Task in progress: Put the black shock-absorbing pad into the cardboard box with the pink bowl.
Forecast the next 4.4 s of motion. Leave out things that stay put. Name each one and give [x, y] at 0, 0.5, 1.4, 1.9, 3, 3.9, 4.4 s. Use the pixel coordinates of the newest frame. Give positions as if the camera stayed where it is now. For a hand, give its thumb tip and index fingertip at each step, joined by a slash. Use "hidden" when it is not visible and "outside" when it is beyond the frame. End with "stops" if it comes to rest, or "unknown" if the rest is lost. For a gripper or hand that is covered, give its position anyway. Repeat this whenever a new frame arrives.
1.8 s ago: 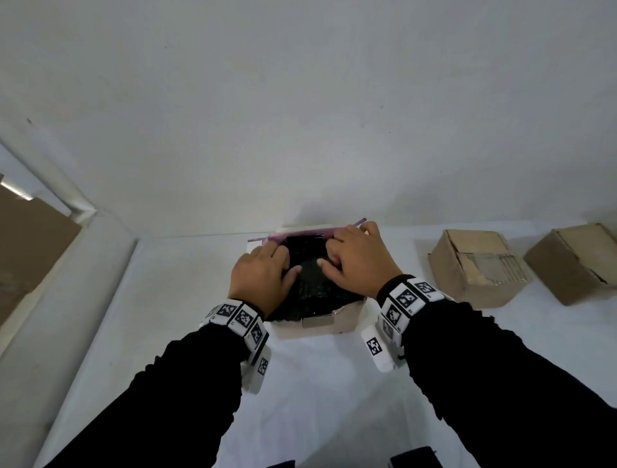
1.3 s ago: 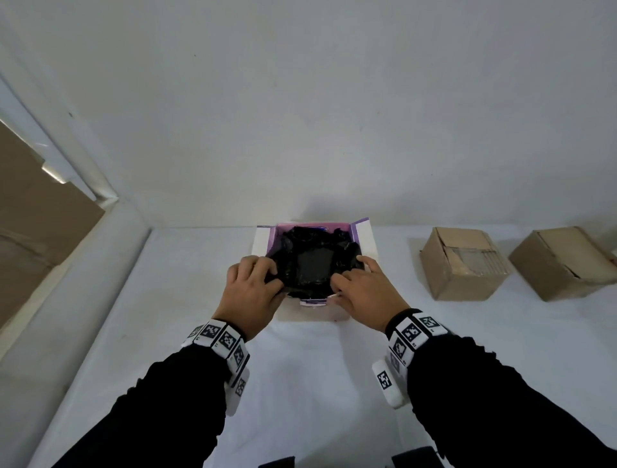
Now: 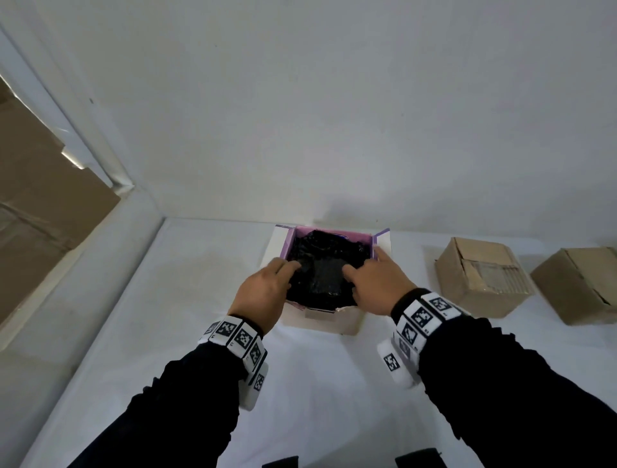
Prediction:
black shock-absorbing pad: [326, 269] [318, 280] [316, 273] [311, 271] [323, 269] stops
left hand: [283, 289]/[296, 270] [298, 302]/[286, 305] [301, 309]/[284, 307] [294, 303]/[287, 309] [309, 241]/[314, 237] [314, 264]/[303, 256] [315, 268]/[311, 249]
right hand: [356, 287]/[352, 279] [313, 266]/[292, 256] [308, 279]/[286, 270] [320, 260]/[300, 254] [344, 257]/[338, 244] [356, 252]/[348, 244] [368, 254]/[356, 252]

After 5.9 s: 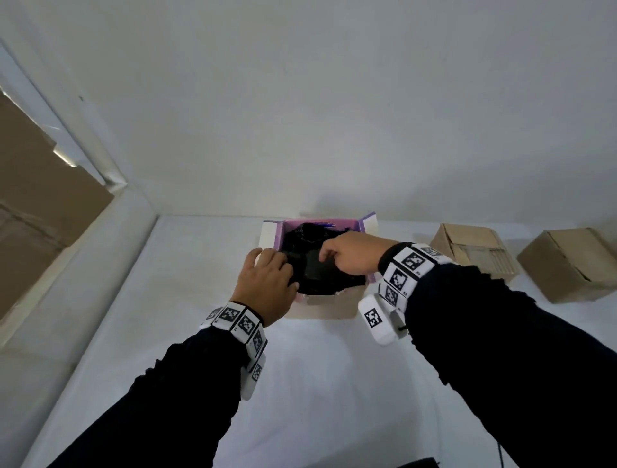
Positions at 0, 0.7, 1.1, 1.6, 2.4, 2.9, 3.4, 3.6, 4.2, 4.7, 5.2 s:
black shock-absorbing pad: [316, 261] [307, 277] [310, 275] [308, 277] [316, 282] [312, 282] [321, 251] [319, 259] [319, 262] [322, 274] [322, 275]
left hand: [298, 283]/[284, 282] [294, 286]/[279, 285] [297, 286]/[283, 275] [287, 285]/[279, 272] [268, 311]/[273, 291] [275, 310]/[280, 300] [296, 317]/[294, 299] [282, 323]/[297, 309] [295, 285]/[316, 280] [306, 268]/[302, 248] [302, 268]/[304, 245]
right hand: [339, 256]/[319, 258] [306, 253]/[298, 246] [309, 253]/[299, 247] [284, 250]/[287, 240] [291, 260]/[281, 265] [297, 262]/[289, 258] [308, 272]/[300, 274] [318, 307]/[325, 300] [346, 265]/[352, 271] [354, 270]/[360, 267] [351, 262]/[351, 250]

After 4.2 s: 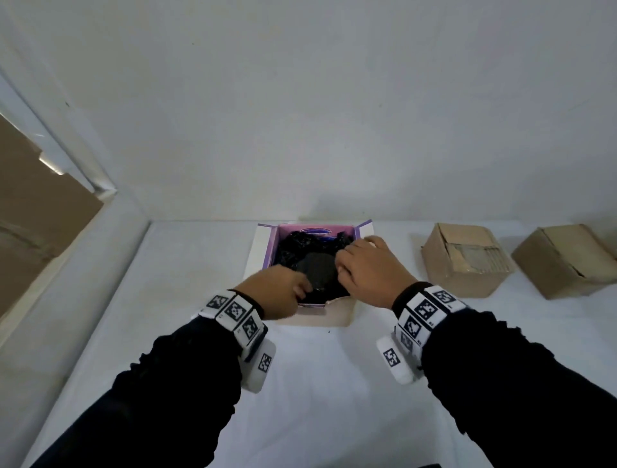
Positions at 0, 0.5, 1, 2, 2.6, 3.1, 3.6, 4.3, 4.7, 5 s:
black shock-absorbing pad: [314, 264] [319, 277] [318, 277] [317, 283] [317, 283] [317, 283] [317, 283] [317, 283] [317, 283] hidden
cardboard box with purple printed interior: [313, 274] [317, 274] [314, 273] [313, 275] [311, 273] [318, 279] [318, 287] stops
left hand: [290, 290]/[311, 285] [301, 272]/[297, 251] [297, 273]/[298, 249] [279, 263]/[282, 238] [279, 259]/[278, 237] [281, 269]/[279, 248] [284, 269]/[277, 267] [277, 302]/[278, 299] [286, 315]/[289, 308] [284, 313]/[298, 301]
right hand: [341, 268]/[347, 274] [350, 273]/[356, 270] [346, 265]/[346, 253] [353, 248]/[358, 227] [348, 246]/[336, 219] [363, 246]/[355, 224] [372, 274]/[368, 265] [367, 309]/[362, 304] [334, 324]/[334, 321] [331, 314]/[338, 317]

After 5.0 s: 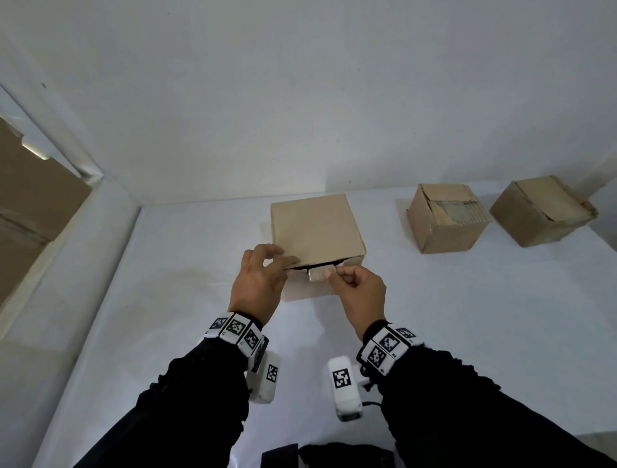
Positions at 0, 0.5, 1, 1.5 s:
cardboard box with purple printed interior: [316, 246] [317, 245] [318, 240] [313, 234]
left hand: [282, 273]/[295, 261] [286, 271]/[297, 262] [313, 269]/[304, 247] [302, 257]/[298, 241]
right hand: [327, 270]/[334, 273] [333, 264]/[335, 262] [332, 262]/[340, 257] [330, 248]/[343, 238]

